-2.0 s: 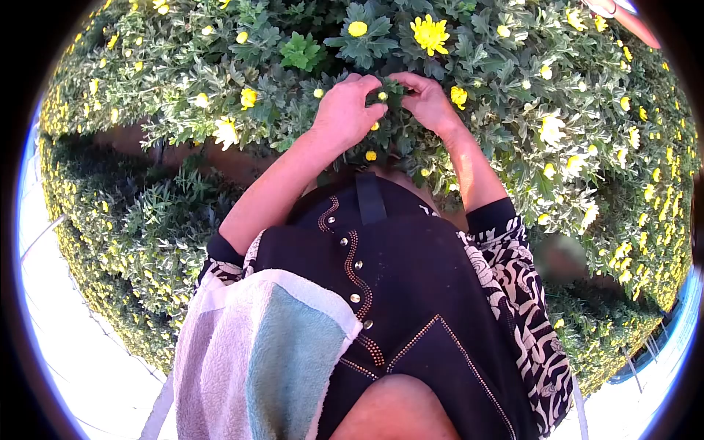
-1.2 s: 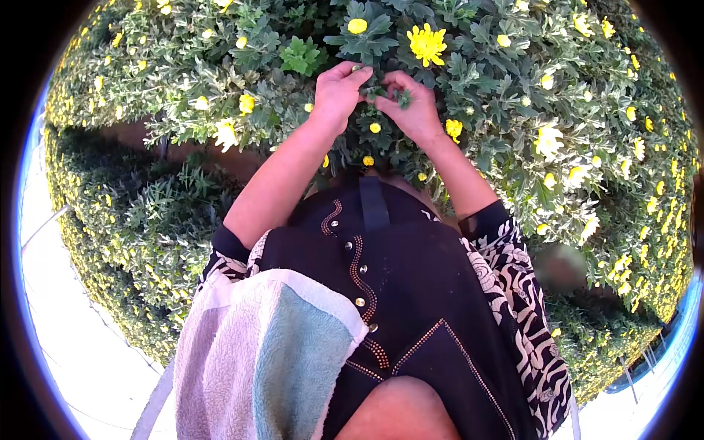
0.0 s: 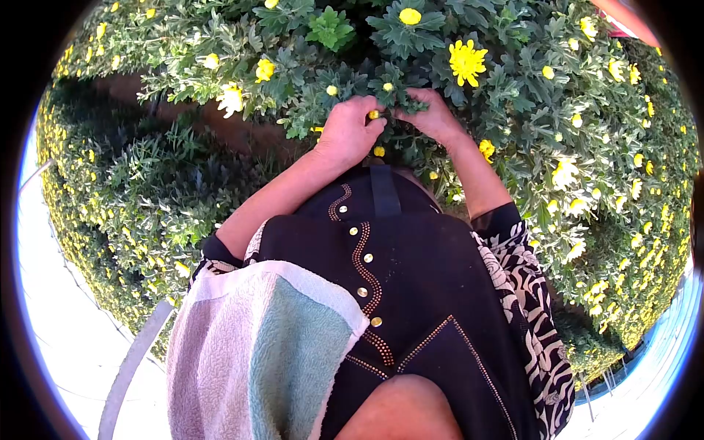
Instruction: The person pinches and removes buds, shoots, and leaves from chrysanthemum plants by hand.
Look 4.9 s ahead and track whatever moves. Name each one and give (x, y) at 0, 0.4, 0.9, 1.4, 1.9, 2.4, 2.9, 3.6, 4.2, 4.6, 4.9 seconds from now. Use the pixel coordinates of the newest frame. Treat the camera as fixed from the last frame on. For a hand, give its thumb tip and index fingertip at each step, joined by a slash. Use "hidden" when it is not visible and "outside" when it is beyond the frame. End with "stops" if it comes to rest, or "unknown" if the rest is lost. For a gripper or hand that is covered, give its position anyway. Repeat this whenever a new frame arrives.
small bunch of green buds and shoots: hidden hidden hidden hidden hidden (514, 7) (494, 16) (484, 44) (501, 49) stops
left hand: (382, 123)/(379, 108) (375, 130)/(377, 119) (371, 130)/(377, 120) (379, 133)/(380, 120) (485, 49)/(492, 32) (488, 25)/(489, 2) (485, 24)/(481, 10) (482, 28)/(479, 20) (486, 47)/(490, 37) (479, 41)/(484, 38) (466, 32)/(468, 27)
right hand: (391, 115)/(392, 89) (411, 95)/(424, 89) (391, 117)/(387, 109) (409, 112)/(417, 103) (488, 238)/(502, 205) (503, 35)/(524, 31) (484, 27)/(492, 22) (487, 38)/(485, 40) (495, 25)/(486, 23) (492, 37)/(491, 50) (496, 38)/(493, 34)

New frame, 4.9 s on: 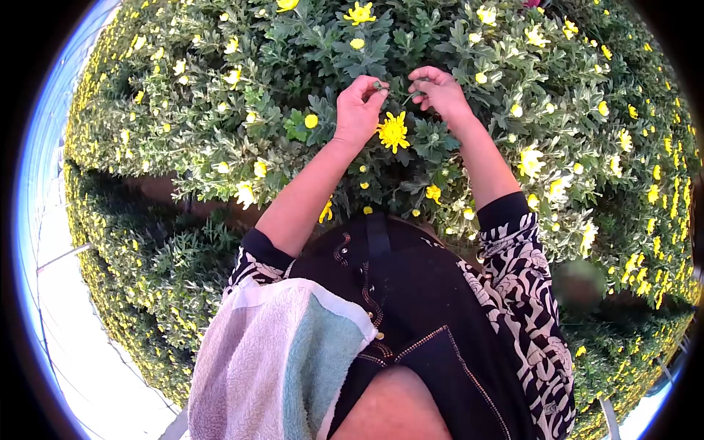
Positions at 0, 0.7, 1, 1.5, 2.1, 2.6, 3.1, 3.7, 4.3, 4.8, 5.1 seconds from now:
small bunch of green buds and shoots: (419, 87) (336, 63) (306, 63) (364, 80) hidden hidden hidden hidden hidden hidden hidden
left hand: (385, 92)/(385, 87) (286, 74)/(285, 68) (297, 75)/(293, 64) (285, 99)/(281, 86) (280, 196)/(288, 195) (256, 217)/(261, 211) (242, 212)/(248, 206) (233, 211)/(239, 206) (221, 233)/(225, 224) (240, 247)/(241, 239) (251, 251)/(251, 243)
right hand: (415, 82)/(412, 79) (327, 47)/(340, 32) (307, 73)/(303, 69) (360, 91)/(364, 89) (454, 281)/(465, 269) (405, 279)/(412, 272) (384, 262)/(394, 260) (370, 268)/(379, 266) (412, 138)/(416, 126) (411, 25)/(432, 34) (416, 14)/(423, 15)

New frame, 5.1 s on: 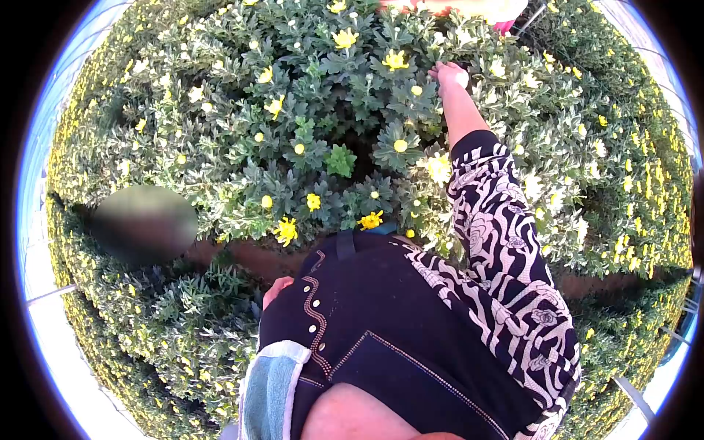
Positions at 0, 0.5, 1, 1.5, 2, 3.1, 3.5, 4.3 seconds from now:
left hand: (295, 288)/(293, 280) (303, 287)/(299, 280) (301, 294)/(298, 283) (310, 292)/(305, 282) (311, 290)/(307, 282) (327, 286)/(322, 280) (329, 294)/(324, 289) (268, 236)/(274, 231)
right hand: (438, 62)/(441, 62) (445, 74)/(447, 72) (437, 79)/(435, 80) (430, 73)/(429, 72) (413, 94)/(420, 95) (434, 64)/(440, 60) (434, 90)/(435, 87) (445, 224)/(443, 219)

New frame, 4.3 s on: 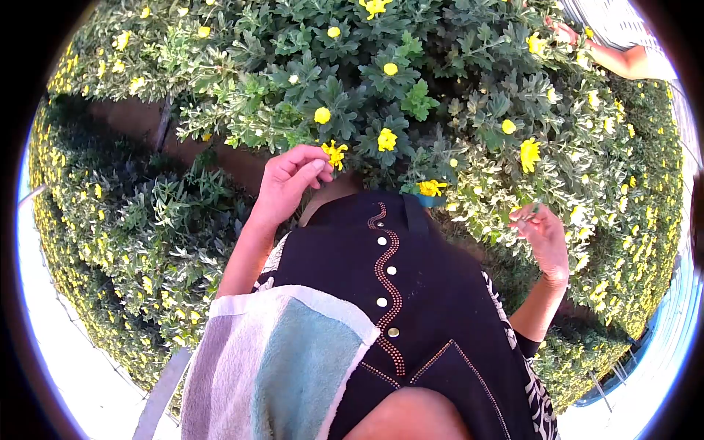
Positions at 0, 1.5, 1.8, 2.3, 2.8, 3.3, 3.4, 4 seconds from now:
leafy bunch of green chrysanthemum shoots: hidden hidden (461, 29) (443, 12) (453, 27) outside outside hidden
left hand: (319, 163)/(328, 158) (375, 104)/(376, 96) (396, 78)/(385, 73) (400, 4)/outside (407, 6)/(405, 2) outside outside (409, 0)/outside
right hand: (523, 223)/(519, 216) (419, 68)/(422, 68) (445, 30)/(458, 29) (421, 6)/(429, 6) (446, 24)/(448, 26) outside outside (427, 28)/(431, 32)

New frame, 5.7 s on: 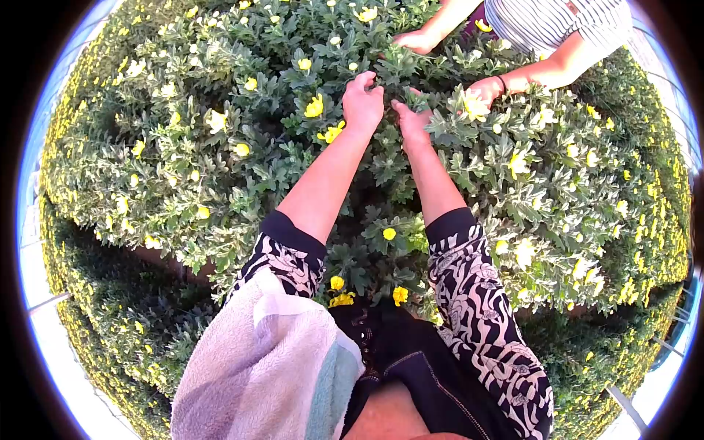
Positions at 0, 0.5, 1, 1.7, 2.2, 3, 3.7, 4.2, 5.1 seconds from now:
leafy bunch of green chrysanthemum shoots: (416, 102) (413, 88) (418, 104) (398, 193) (486, 344) hidden hidden hidden hidden
small green side shoot: hidden hidden hidden hidden hidden hidden (420, 297) (426, 286) (416, 279)
left hand: (381, 91)/(372, 75) (388, 73)/(389, 67) (389, 94)/(387, 95) (397, 203)/(406, 189) (306, 307)/(312, 298) (258, 325)/(265, 320) (399, 335)/(411, 318) (419, 297)/(426, 281) (411, 300)/(415, 297)
right hand: (392, 101)/(401, 89) (395, 95)/(396, 84) (397, 100)/(405, 97) (402, 207)/(407, 193) (475, 343)/(481, 337) (416, 352)/(422, 346) (416, 310)/(428, 298) (426, 292)/(433, 290) (413, 277)/(408, 272)

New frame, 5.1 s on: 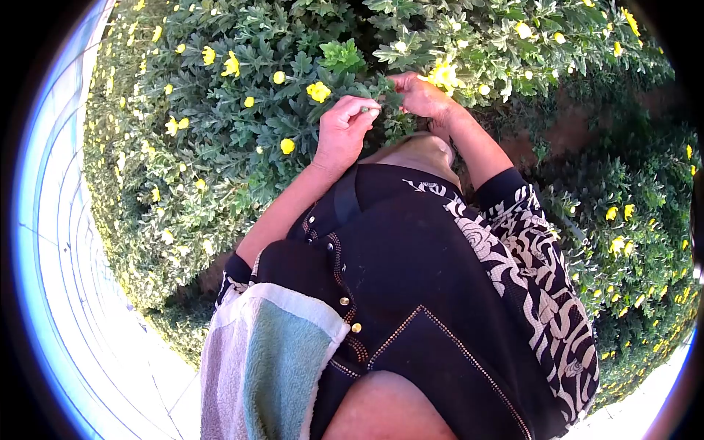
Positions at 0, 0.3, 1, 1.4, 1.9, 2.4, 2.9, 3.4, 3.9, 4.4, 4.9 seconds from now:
small green side shoot: (392, 99) (397, 102) (407, 110) hidden hidden hidden hidden hidden hidden hidden hidden
left hand: (373, 113)/(379, 108) (366, 110)/(372, 104) (378, 126)/(364, 110) (388, 134)/(368, 125) (380, 122)/(374, 119) (378, 118)/(372, 116) (383, 121)/(384, 125) (384, 118)/(382, 125) (458, 133)/(458, 130) (451, 81)/(449, 67) (447, 86)/(446, 80)
right hand: (382, 98)/(375, 97) (417, 95)/(416, 91) (397, 113)/(398, 107) (400, 110)/(397, 111) (396, 113)/(399, 104) (396, 111)/(403, 107) (382, 127)/(377, 129) (425, 135)/(432, 133) (481, 90)/(474, 83) (458, 89)/(457, 77) (447, 80)/(465, 79)

